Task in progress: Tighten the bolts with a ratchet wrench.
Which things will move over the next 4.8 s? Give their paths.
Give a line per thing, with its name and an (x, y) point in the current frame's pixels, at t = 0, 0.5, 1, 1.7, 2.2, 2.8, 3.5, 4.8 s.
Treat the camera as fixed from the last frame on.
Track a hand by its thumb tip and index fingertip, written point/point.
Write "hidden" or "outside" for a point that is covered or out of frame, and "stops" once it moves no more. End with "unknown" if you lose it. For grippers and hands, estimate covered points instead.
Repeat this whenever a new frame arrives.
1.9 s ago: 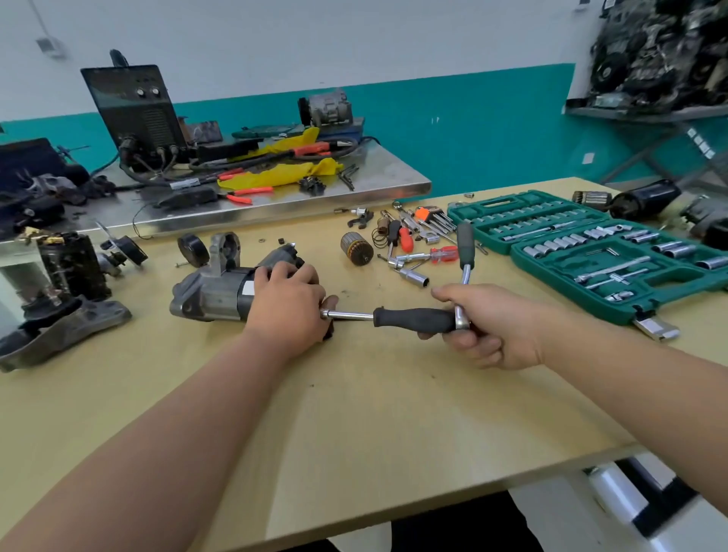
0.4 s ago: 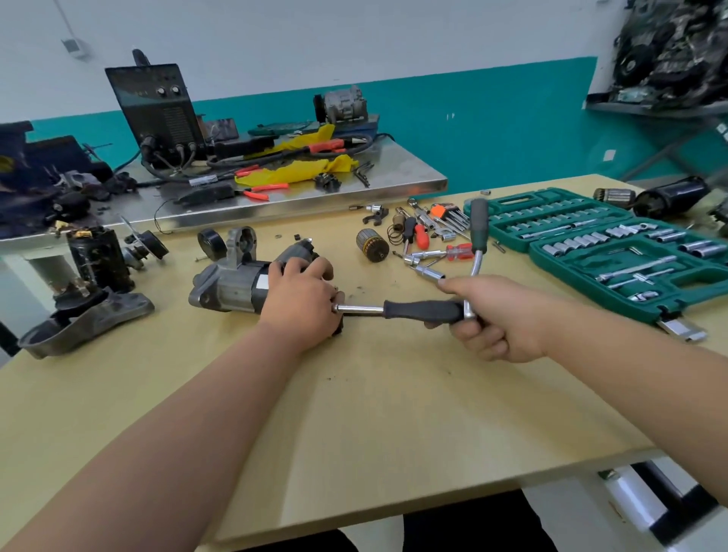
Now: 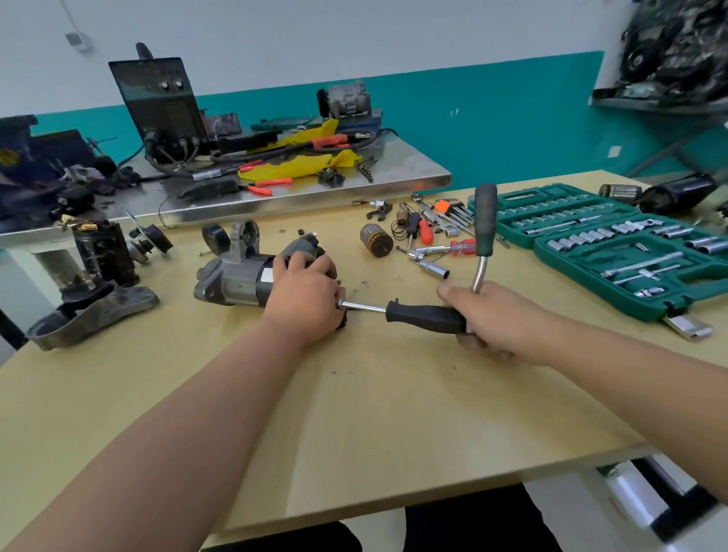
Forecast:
ratchet wrench with black-handled socket extension: (449, 320) (436, 304) (443, 316) (431, 321) (455, 296) (440, 300) (438, 293) (435, 288)
grey and black starter motor: (262, 280) (259, 280) (255, 284) (255, 281) (242, 291) (238, 297) (238, 298) (225, 305)
left hand: (342, 287)/(338, 295) (337, 290)/(339, 293) (340, 299)/(325, 299) (345, 288)/(328, 285) (335, 309)/(325, 255) (329, 287)/(317, 267) (339, 288)/(328, 287) (331, 292)/(324, 291)
right hand: (428, 289)/(430, 321) (432, 275)/(430, 306) (429, 279)/(427, 323) (421, 298)/(419, 334) (458, 280)/(447, 299) (442, 285)/(431, 302) (424, 302)/(422, 278) (428, 279)/(430, 275)

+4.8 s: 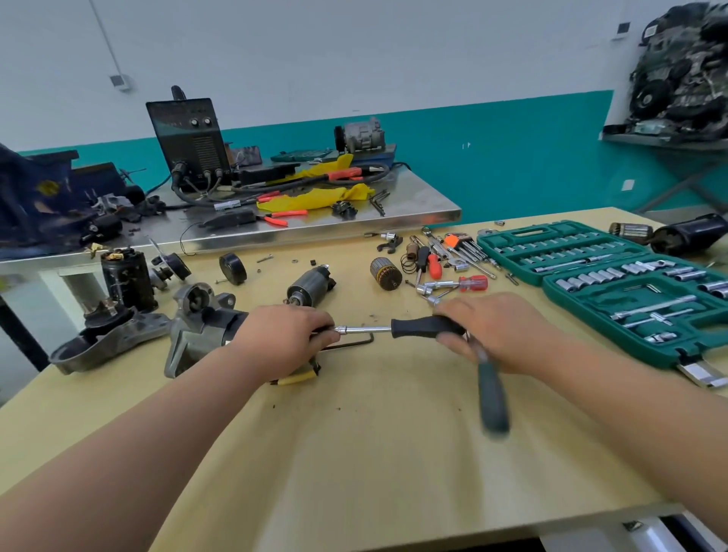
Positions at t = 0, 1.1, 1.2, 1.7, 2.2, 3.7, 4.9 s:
ratchet wrench with black-handled socket extension: (441, 326) (437, 323) (436, 326) (439, 316) (432, 318) (435, 341) (429, 347)
grey and black starter motor: (237, 336) (231, 338) (229, 338) (228, 339) (228, 337) (220, 339) (214, 342)
left hand: (339, 326)/(332, 324) (337, 326)/(326, 329) (338, 324)/(328, 324) (336, 328)/(326, 324) (335, 328)/(326, 328) (330, 334)/(328, 325) (327, 339)/(314, 330)
right hand: (434, 318)/(437, 312) (429, 312)/(435, 313) (424, 315)/(433, 327) (431, 277)/(433, 313) (432, 296)/(430, 310) (420, 295)/(418, 341) (421, 306)/(416, 347)

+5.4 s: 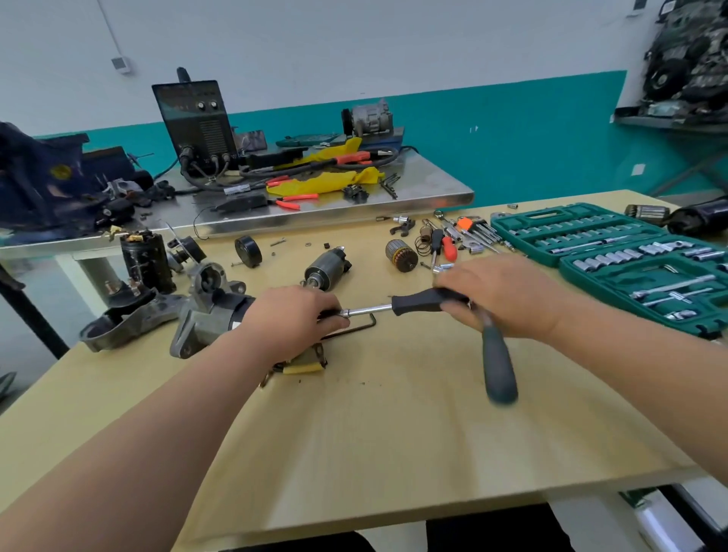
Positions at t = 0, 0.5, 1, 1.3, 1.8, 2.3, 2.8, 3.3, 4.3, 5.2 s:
ratchet wrench with black-handled socket extension: (441, 298) (449, 317) (445, 323) (444, 330) (439, 315) (436, 321) (423, 330) (431, 321) (434, 320) (441, 316)
grey and black starter motor: (240, 318) (238, 318) (233, 323) (234, 320) (228, 322) (226, 329) (221, 328) (223, 325) (231, 329) (229, 338)
left hand: (348, 313)/(340, 308) (348, 317)/(336, 313) (344, 322)/(334, 313) (342, 321)/(330, 315) (334, 326)/(332, 303) (314, 330)/(312, 277) (317, 323)/(315, 311) (322, 318)/(318, 314) (331, 316)/(322, 315) (328, 312)/(318, 316)
right hand: (437, 289)/(438, 285) (436, 283)/(435, 312) (435, 286)/(425, 325) (431, 294)/(435, 328) (432, 290)/(423, 328) (426, 329)/(426, 307) (412, 323)/(414, 324) (416, 324)/(418, 311) (436, 334)/(414, 314) (427, 316)/(439, 310)

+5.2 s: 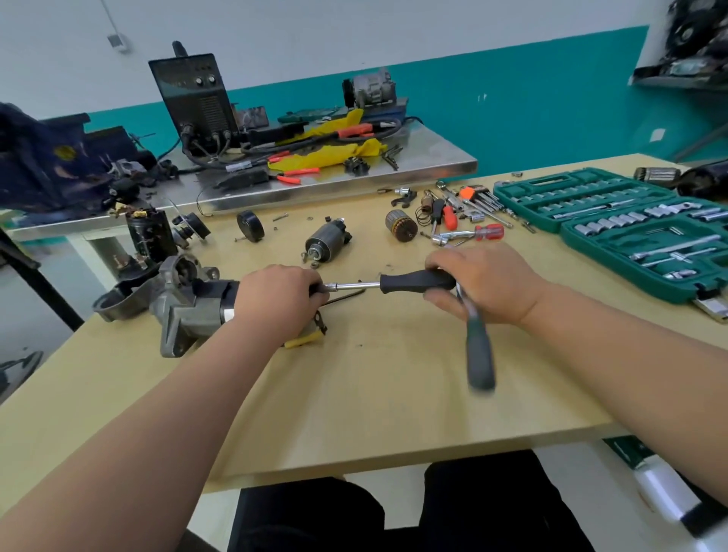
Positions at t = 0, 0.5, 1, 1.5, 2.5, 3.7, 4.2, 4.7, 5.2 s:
ratchet wrench with black-handled socket extension: (435, 280) (435, 278) (437, 290) (434, 284) (435, 279) (432, 295) (421, 285) (423, 281) (428, 278)
grey and black starter motor: (231, 306) (231, 305) (229, 309) (227, 310) (228, 306) (216, 321) stops
left hand: (326, 280)/(317, 285) (329, 294)/(321, 288) (327, 298)/(321, 288) (325, 298)/(321, 287) (333, 296)/(325, 289) (319, 304)/(315, 293) stops
right hand: (421, 280)/(434, 275) (422, 269)/(427, 268) (427, 250)/(426, 288) (425, 265)/(428, 257) (425, 291)/(422, 272) (419, 259)/(423, 299) (416, 271)/(428, 277) (412, 289)/(409, 275) (413, 247)/(411, 284)

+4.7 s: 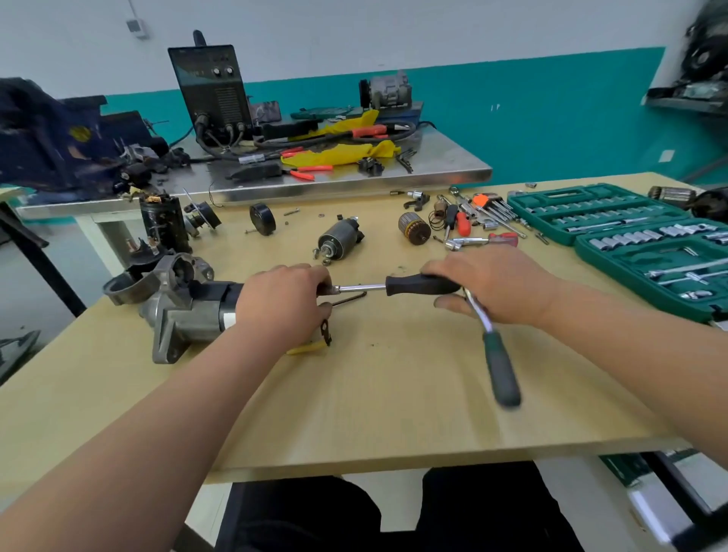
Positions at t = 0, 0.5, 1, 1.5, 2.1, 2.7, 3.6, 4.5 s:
grey and black starter motor: (230, 310) (229, 311) (228, 314) (226, 316) (213, 309) (223, 300) (246, 265) (229, 290)
left hand: (330, 295)/(327, 286) (329, 296)/(328, 286) (331, 299)/(325, 287) (327, 297)/(320, 291) (315, 306)/(312, 268) (298, 291)/(300, 285) (304, 292)/(200, 201) (309, 285)/(322, 278)
right hand: (428, 293)/(425, 278) (431, 250)/(426, 288) (432, 245)/(425, 291) (422, 256)/(430, 289) (422, 277)/(417, 284) (436, 272)/(428, 279) (444, 263)/(433, 267) (419, 263)/(428, 295)

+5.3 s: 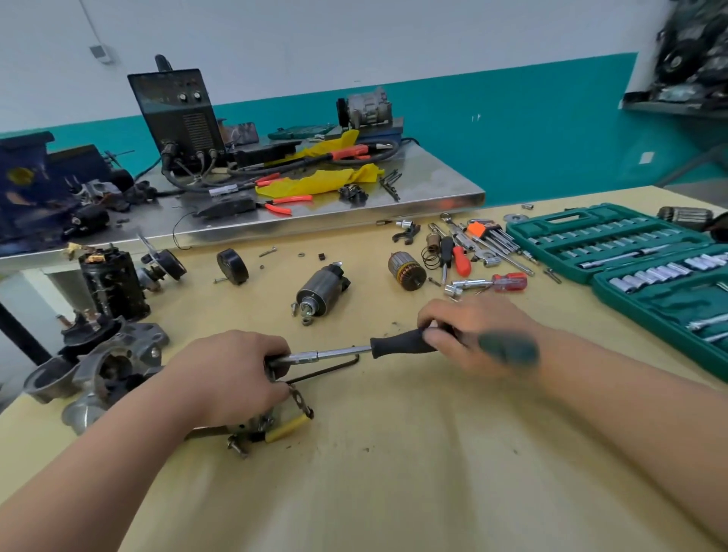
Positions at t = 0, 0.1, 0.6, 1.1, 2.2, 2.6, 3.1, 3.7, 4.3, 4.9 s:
ratchet wrench with black-handled socket extension: (423, 339) (435, 335) (435, 342) (429, 343) (431, 337) (426, 342) (428, 341) (435, 348) (432, 355) (426, 358)
grey and black starter motor: (176, 393) (176, 394) (170, 395) (168, 398) (166, 403) (165, 404) (170, 404) (163, 411) stops
left hand: (286, 377)/(281, 372) (291, 380)/(289, 367) (294, 384)/(296, 352) (291, 382)/(284, 367) (294, 385)/(290, 369) (292, 386)/(292, 363) (294, 381)/(297, 359) (291, 388)/(292, 360) (291, 384)/(293, 364) (285, 380)/(291, 367)
right hand: (418, 323)/(422, 330) (417, 303)/(427, 341) (419, 298)/(422, 349) (420, 307)/(418, 319) (413, 295)/(409, 325) (414, 319)/(409, 323) (417, 338)/(409, 338) (417, 313)/(418, 370) (419, 327)/(425, 355) (412, 329)/(420, 365)

